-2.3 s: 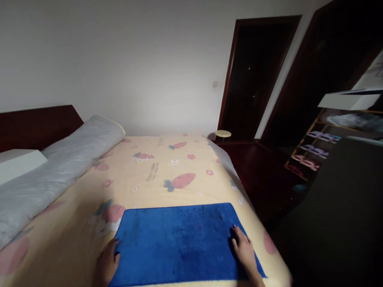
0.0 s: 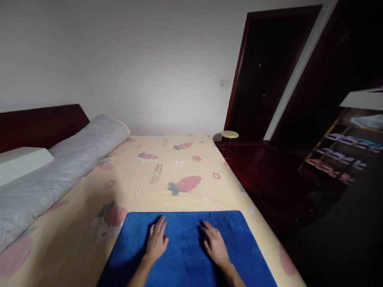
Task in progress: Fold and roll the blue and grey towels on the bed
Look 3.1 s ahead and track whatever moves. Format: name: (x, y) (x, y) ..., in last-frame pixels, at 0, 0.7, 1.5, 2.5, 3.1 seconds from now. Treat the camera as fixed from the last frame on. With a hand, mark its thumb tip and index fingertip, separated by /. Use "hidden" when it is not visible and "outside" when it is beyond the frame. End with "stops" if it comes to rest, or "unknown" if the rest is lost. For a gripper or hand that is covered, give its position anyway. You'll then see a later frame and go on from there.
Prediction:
left hand: (162, 238)/(167, 222) (136, 231)/(139, 219) (142, 227)/(146, 214) (167, 241)/(172, 227) (157, 252)/(164, 235)
right hand: (206, 240)/(200, 228) (232, 225)/(233, 217) (222, 226)/(221, 216) (200, 244)/(196, 230) (214, 251)/(210, 235)

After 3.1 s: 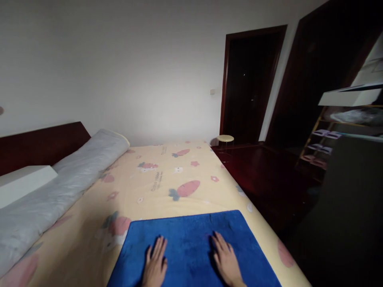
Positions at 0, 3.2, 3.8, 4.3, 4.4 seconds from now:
blue towel: (190, 252) (182, 235) (171, 219) (175, 223) (175, 222)
left hand: (161, 259)/(166, 241) (166, 190)/(165, 192) (124, 200)/(126, 194) (127, 205)/(129, 195) (128, 203)/(129, 195)
right hand: (216, 252)/(211, 237) (209, 251)/(211, 242) (210, 181)/(209, 178) (211, 181)/(209, 176) (209, 185)/(208, 178)

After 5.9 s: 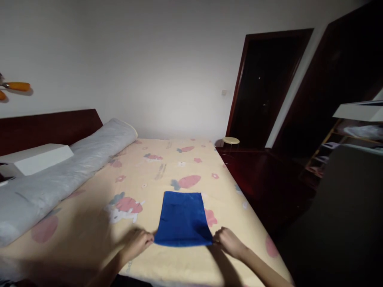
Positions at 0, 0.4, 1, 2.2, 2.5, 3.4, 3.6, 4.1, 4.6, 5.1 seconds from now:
blue towel: (183, 218) (184, 225) (183, 231) stops
left hand: (153, 242)/(153, 247) (150, 256)/(153, 259) (158, 272)/(159, 270) (163, 253)/(167, 241) (180, 256)/(182, 244) (170, 246)/(172, 235) (178, 249)/(180, 237) (168, 242)/(170, 230) (157, 244)/(166, 232) (171, 240)/(180, 227)
right hand: (214, 240)/(216, 250) (217, 260)/(216, 264) (211, 272)/(209, 274) (199, 258)/(195, 248) (187, 253)/(182, 244) (189, 245)/(183, 233) (188, 248)/(181, 238) (197, 244)/(191, 230) (206, 245)/(201, 232) (193, 242)/(187, 228)

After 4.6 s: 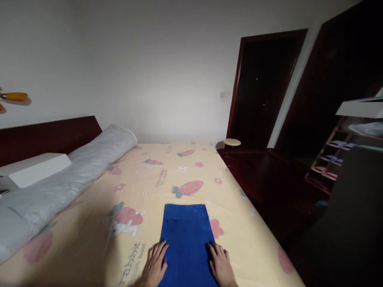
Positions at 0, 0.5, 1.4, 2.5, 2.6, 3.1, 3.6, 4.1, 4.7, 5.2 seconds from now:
left hand: (160, 259)/(168, 245) (175, 254)/(183, 240) (159, 246)/(165, 234) (178, 240)/(185, 225) (170, 237)/(176, 223) (179, 235)/(185, 220) (174, 228)/(180, 214) (169, 217)/(170, 207) (181, 218)/(183, 206) (172, 215)/(169, 206)
right hand: (213, 260)/(207, 244) (199, 256)/(191, 240) (212, 245)/(207, 233) (189, 242)/(184, 229) (197, 238)/(194, 226) (185, 238)/(179, 225) (195, 231)/(189, 219) (202, 216)/(202, 208) (187, 220)/(184, 209) (200, 215)/(202, 207)

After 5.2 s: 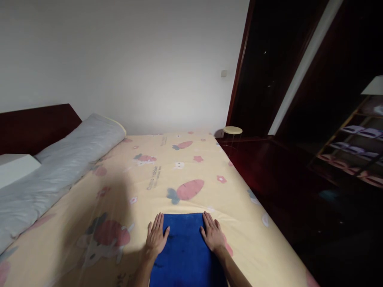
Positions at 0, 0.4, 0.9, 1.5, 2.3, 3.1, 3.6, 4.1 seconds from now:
left hand: (167, 226)/(163, 214) (183, 243)/(184, 228) (161, 260)/(163, 243) outside outside outside outside outside
right hand: (201, 225)/(203, 213) (187, 243)/(184, 228) (207, 260)/(206, 242) outside/(197, 282) outside outside outside outside

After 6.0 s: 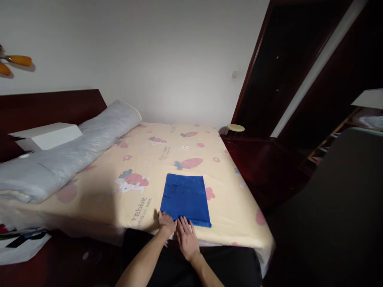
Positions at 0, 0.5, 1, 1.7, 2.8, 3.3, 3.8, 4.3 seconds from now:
right hand: (181, 233)/(178, 220) (179, 237)/(177, 222) (189, 234)/(187, 221) (199, 232)/(201, 222) (195, 227)/(195, 217) (183, 227)/(179, 215) (184, 225)/(182, 214) (199, 223)/(200, 211)

